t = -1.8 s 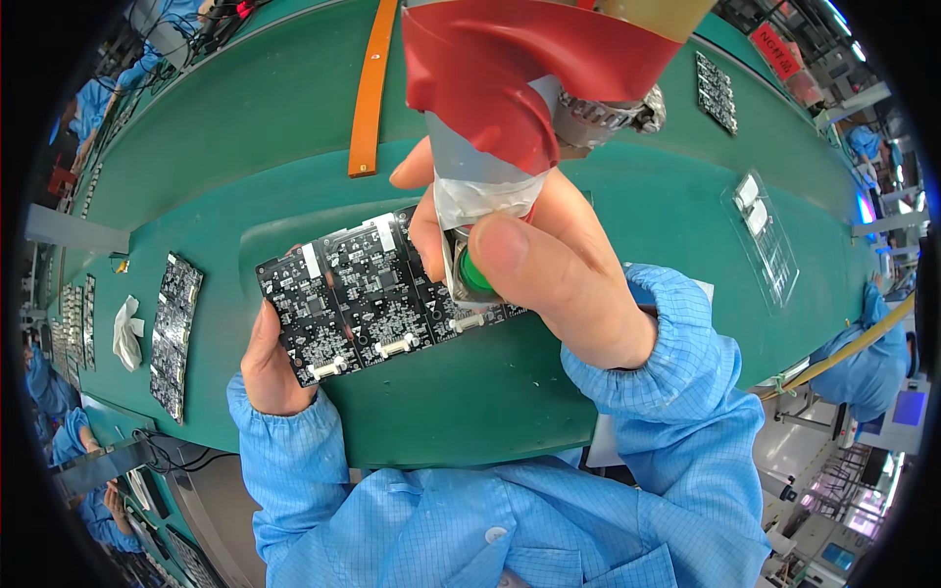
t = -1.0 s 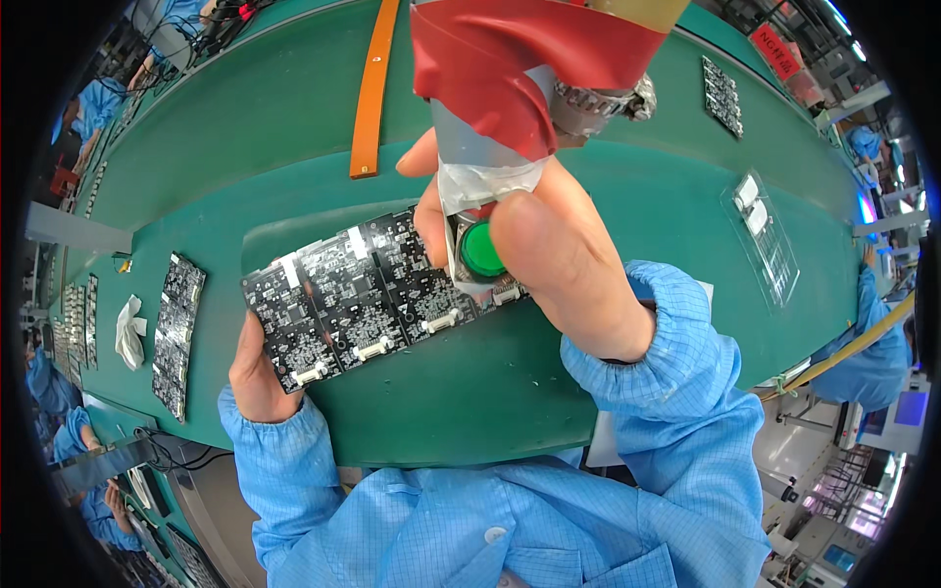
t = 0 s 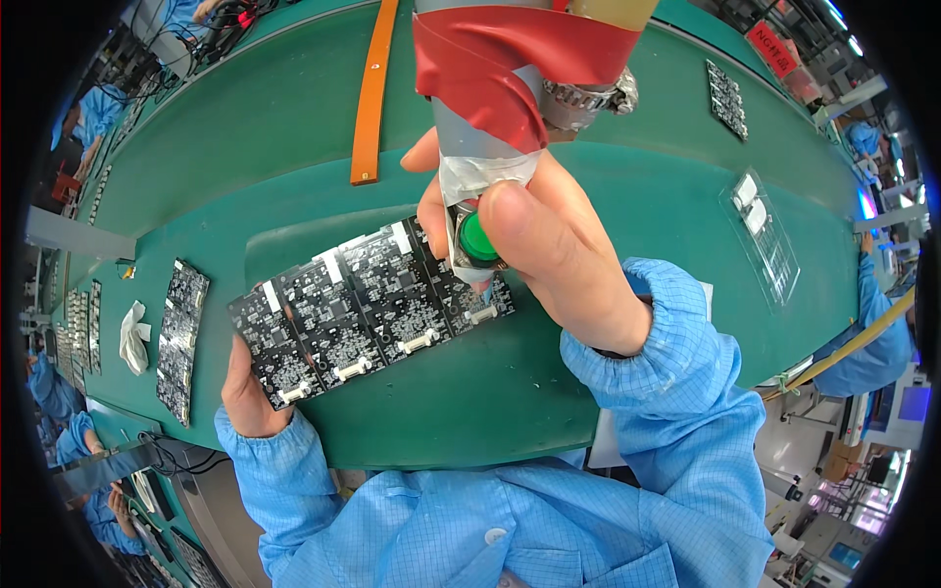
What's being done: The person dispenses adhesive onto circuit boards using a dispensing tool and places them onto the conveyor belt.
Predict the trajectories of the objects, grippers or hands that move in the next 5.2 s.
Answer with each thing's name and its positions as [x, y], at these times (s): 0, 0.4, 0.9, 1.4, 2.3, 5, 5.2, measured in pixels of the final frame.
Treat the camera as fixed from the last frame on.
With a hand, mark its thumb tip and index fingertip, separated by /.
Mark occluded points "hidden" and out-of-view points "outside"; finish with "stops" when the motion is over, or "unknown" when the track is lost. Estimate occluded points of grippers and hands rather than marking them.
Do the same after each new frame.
adhesive dispenser with red tape and green button: [490, 132] [492, 132] [494, 131] [486, 111] [439, 26] [429, 18] [427, 16]
black circuit board panel: [370, 304] [362, 301] [363, 305] [360, 295] [740, 68] stops
black circuit board panel: [182, 341] [182, 341] [182, 341] [182, 341] hidden hidden [385, 147]
left hand: [236, 333]/[260, 295] [228, 334]/[250, 298] [230, 339]/[249, 303] [223, 336]/[239, 305] [463, 60]/[463, 63] unknown
right hand: [502, 205]/[418, 134] [517, 187]/[423, 150] [578, 144]/[432, 150] [533, 141]/[423, 143] [469, 127]/[425, 104] [479, 104]/[420, 114] [479, 107]/[425, 118]

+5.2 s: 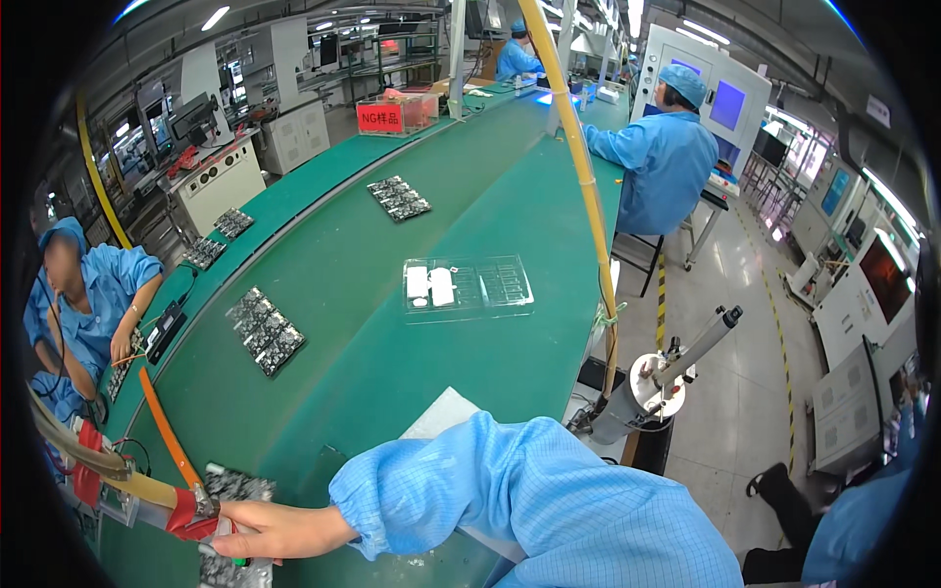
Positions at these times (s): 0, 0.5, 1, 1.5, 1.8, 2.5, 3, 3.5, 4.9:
black circuit board panel: [235, 532] [282, 520] stops
left hand: outside outside/[256, 564] stops
right hand: [220, 543]/[221, 539] [223, 548]/[215, 540] [223, 551]/[211, 539] [224, 550]/[220, 542] [220, 548]/[219, 545] [220, 544]/[216, 538] [219, 529]/[205, 516] [220, 533]/[220, 532] [224, 552]/[211, 539]

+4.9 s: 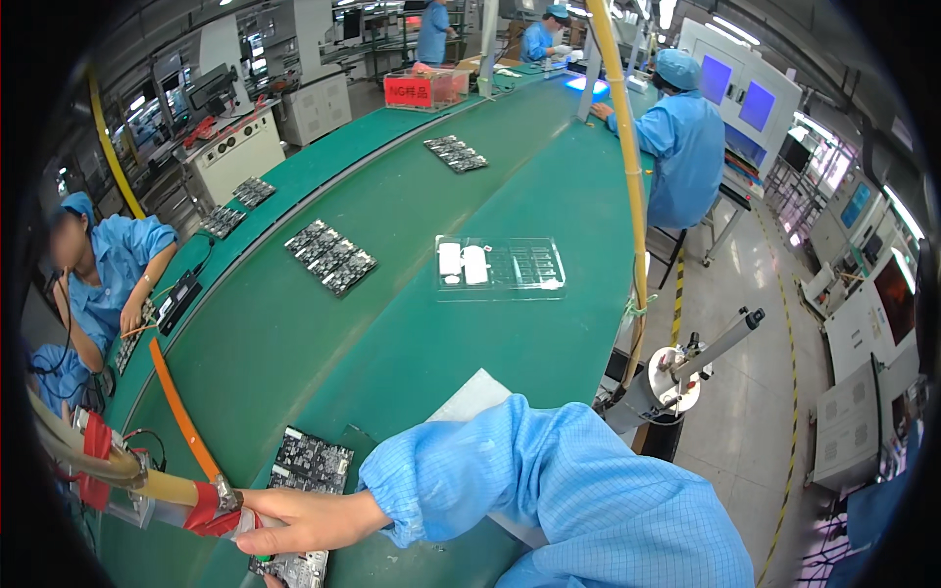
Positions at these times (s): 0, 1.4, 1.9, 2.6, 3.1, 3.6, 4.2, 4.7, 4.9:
adhesive dispenser with red tape and green button: [196, 506] [196, 534] [226, 510] [248, 555] [248, 551] [245, 553] [245, 544] stops
black circuit board panel: [301, 503] [305, 495] [309, 487] [360, 500] [359, 502] [359, 502] [344, 514] stops
left hand: [268, 578]/[268, 547] [271, 580]/[277, 556] [268, 552]/[273, 517] [317, 550]/[326, 516] [318, 549]/[325, 517] [316, 546]/[323, 515] [296, 555]/[303, 519] stops
right hand: [246, 542]/[228, 526] [256, 575]/[222, 540] [261, 554]/[245, 533] outside/[250, 564] [273, 587]/[236, 556] [267, 581]/[237, 554] [269, 581]/[235, 546] [268, 578]/[233, 543] [255, 561]/[245, 550]

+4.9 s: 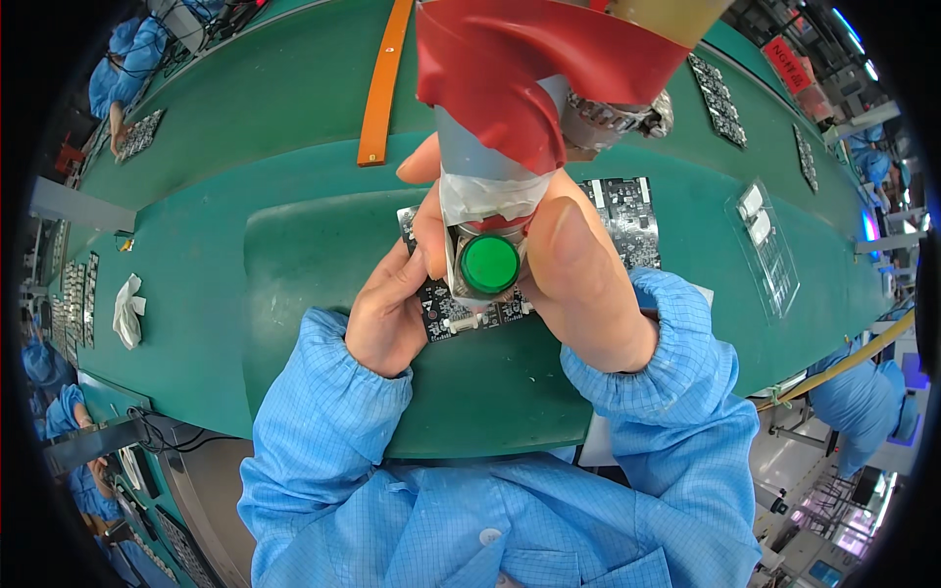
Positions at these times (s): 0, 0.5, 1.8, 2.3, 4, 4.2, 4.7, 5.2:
adhesive dispenser with red tape and green button: [497, 150] [495, 147] [481, 147] [481, 139] [461, 131] [464, 121] [455, 121] [353, 132]
black circuit board panel: [529, 253] [506, 257] [473, 260] [452, 264] hidden [393, 274] hidden hidden
left hand: [410, 243]/[452, 215] [373, 250]/[419, 211] [334, 263]/[375, 218] [313, 266]/[355, 225] unknown
right hand: [605, 203]/[416, 167] [500, 233]/[426, 144] [512, 226]/[403, 163] [524, 205]/[416, 128] [441, 217]/[399, 122] [483, 192]/[398, 116] [446, 197]/[396, 123] [325, 199]/[321, 136]

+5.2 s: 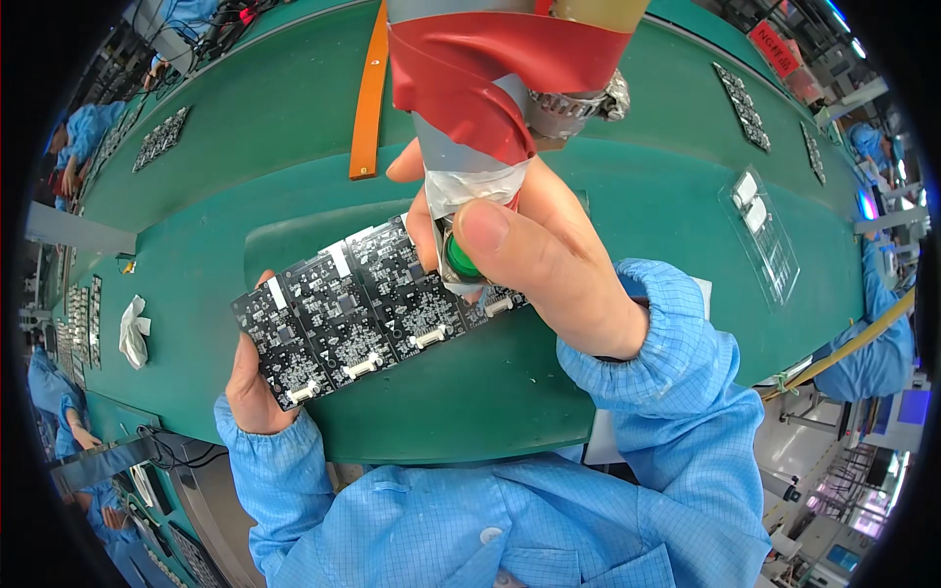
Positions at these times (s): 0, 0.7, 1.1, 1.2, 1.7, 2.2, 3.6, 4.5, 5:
adhesive dispenser with red tape and green button: [472, 141] [437, 133] [431, 145] [428, 147] [352, 97] [355, 28] [559, 17] [457, 19] [398, 11]
black circuit board panel: hidden [354, 305] [344, 311] [338, 310] [318, 306] [418, 93] [571, 43] stops
black circuit board panel: [162, 138] [162, 138] [162, 138] [162, 138] [162, 138] [162, 138] [151, 116] [150, 125] [241, 276]
right hand: [460, 225]/[409, 141] [432, 203]/[386, 139] [417, 222]/[377, 147] [412, 221]/[374, 146] [364, 187]/[344, 153] [374, 117]/[349, 101] [551, 55]/[500, 63] [451, 80]/[446, 61] [413, 97]/[393, 49]

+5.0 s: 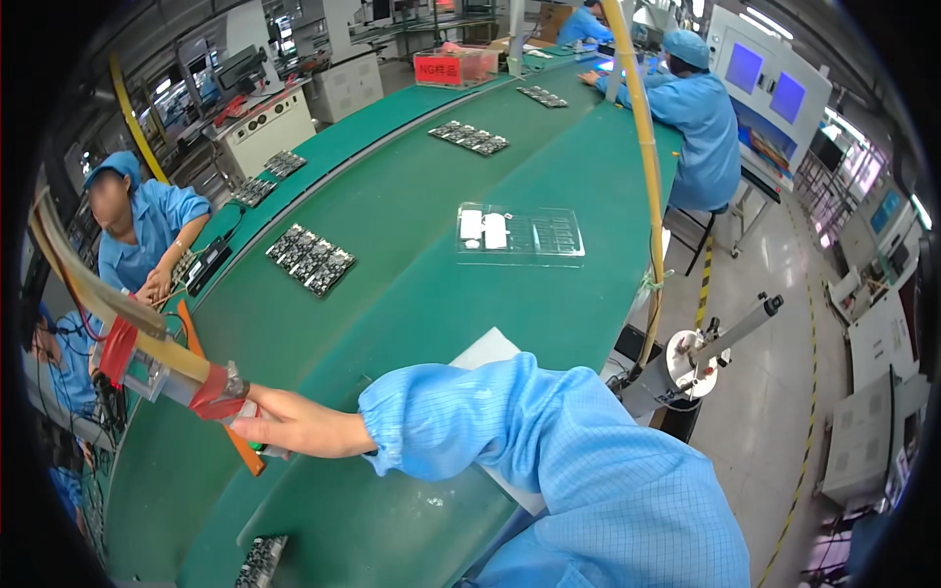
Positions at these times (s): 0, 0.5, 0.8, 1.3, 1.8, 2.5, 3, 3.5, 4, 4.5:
adhesive dispenser with red tape and green button: [200, 387] [214, 387] [232, 447] [238, 483] [242, 483] [238, 484] [239, 475] stops
black circuit board panel: [260, 564] [277, 572] [247, 533] [280, 494] [278, 501] [284, 498] [251, 506] [254, 503] stops
left hand: outside outside outside/[237, 582] [327, 494]/[319, 464] [327, 502]/[323, 466] [329, 497]/[328, 465] [298, 506]/[298, 470] [301, 505]/[300, 471] [294, 522]/[290, 490] [294, 524]/[291, 492]
right hand: [240, 428]/[217, 401] [233, 423]/[231, 413] [249, 481]/[239, 468] [252, 508]/[233, 482] [255, 515]/[244, 495] [251, 504]/[240, 488] [249, 503]/[236, 480] [246, 494]/[239, 481] [242, 493]/[238, 484] [242, 485]/[235, 485]

